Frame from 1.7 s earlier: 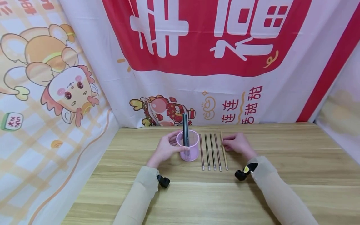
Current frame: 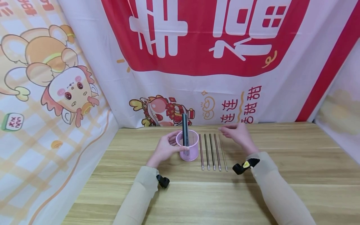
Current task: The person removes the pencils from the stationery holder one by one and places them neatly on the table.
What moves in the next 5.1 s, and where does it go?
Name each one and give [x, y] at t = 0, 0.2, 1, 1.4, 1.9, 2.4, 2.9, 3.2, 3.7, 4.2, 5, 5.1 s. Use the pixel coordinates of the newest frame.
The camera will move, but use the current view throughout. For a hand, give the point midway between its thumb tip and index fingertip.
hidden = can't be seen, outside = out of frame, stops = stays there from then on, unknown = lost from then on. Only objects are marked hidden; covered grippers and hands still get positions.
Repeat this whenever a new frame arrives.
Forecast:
teal pencil: hidden hidden hidden [186, 129] [188, 129] [191, 126] [196, 118] [204, 111] [217, 109] [225, 119] [228, 143] [229, 144]
right hand: [218, 127] [214, 122] [190, 126] [185, 130] [185, 130] [188, 125] [194, 116] [202, 108] [216, 106] [223, 116] [225, 138] [225, 140]

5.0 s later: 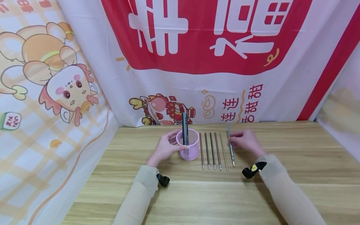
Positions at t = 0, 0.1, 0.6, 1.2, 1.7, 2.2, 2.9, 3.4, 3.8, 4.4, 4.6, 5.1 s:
right hand: [226, 137] [226, 139] [224, 142] [224, 142] [225, 135] [223, 113] [196, 118] [187, 121] [184, 126] [185, 125] [186, 124] [188, 122]

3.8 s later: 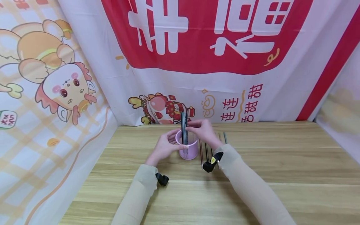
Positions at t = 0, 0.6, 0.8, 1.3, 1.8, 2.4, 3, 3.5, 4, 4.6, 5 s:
black patterned pencil: hidden [187, 128] [189, 128] [191, 129] [198, 125] [221, 112] [232, 117] [234, 124] [237, 132] [237, 145] [236, 150]
right hand: [184, 126] [184, 125] [185, 123] [187, 122] [195, 116] [219, 105] [228, 108] [232, 113] [234, 119] [229, 132] [229, 138]

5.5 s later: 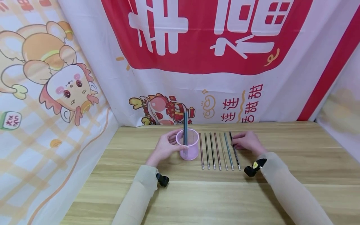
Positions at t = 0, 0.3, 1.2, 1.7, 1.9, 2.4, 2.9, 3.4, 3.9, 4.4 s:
teal pencil: hidden hidden hidden hidden hidden hidden [187, 129] [188, 129] [191, 129] [195, 125]
right hand: [229, 139] [229, 140] [229, 137] [226, 122] [219, 121] [198, 126] [188, 126] [185, 127] [187, 126] [191, 120]

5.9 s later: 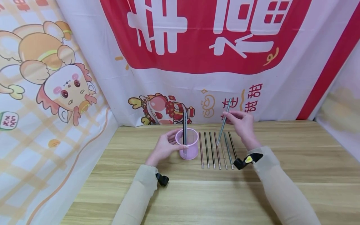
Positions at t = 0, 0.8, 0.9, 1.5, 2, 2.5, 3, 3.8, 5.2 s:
teal pencil: [224, 122] [236, 129] [237, 130] [241, 142] [240, 149] [240, 149] [240, 149] [237, 143] [237, 143]
right hand: [223, 111] [231, 118] [232, 119] [235, 132] [233, 139] [233, 139] [233, 139] [233, 133] [192, 127]

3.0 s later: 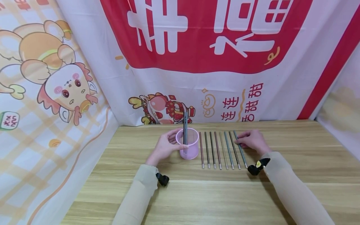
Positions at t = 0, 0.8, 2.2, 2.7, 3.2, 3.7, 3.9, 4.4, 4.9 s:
teal pencil: hidden hidden [186, 128] [188, 129] [188, 128] [188, 128] [189, 128] [191, 127] [195, 123]
right hand: [234, 139] [234, 132] [193, 126] [187, 124] [185, 126] [186, 124] [186, 123] [189, 120] [194, 114]

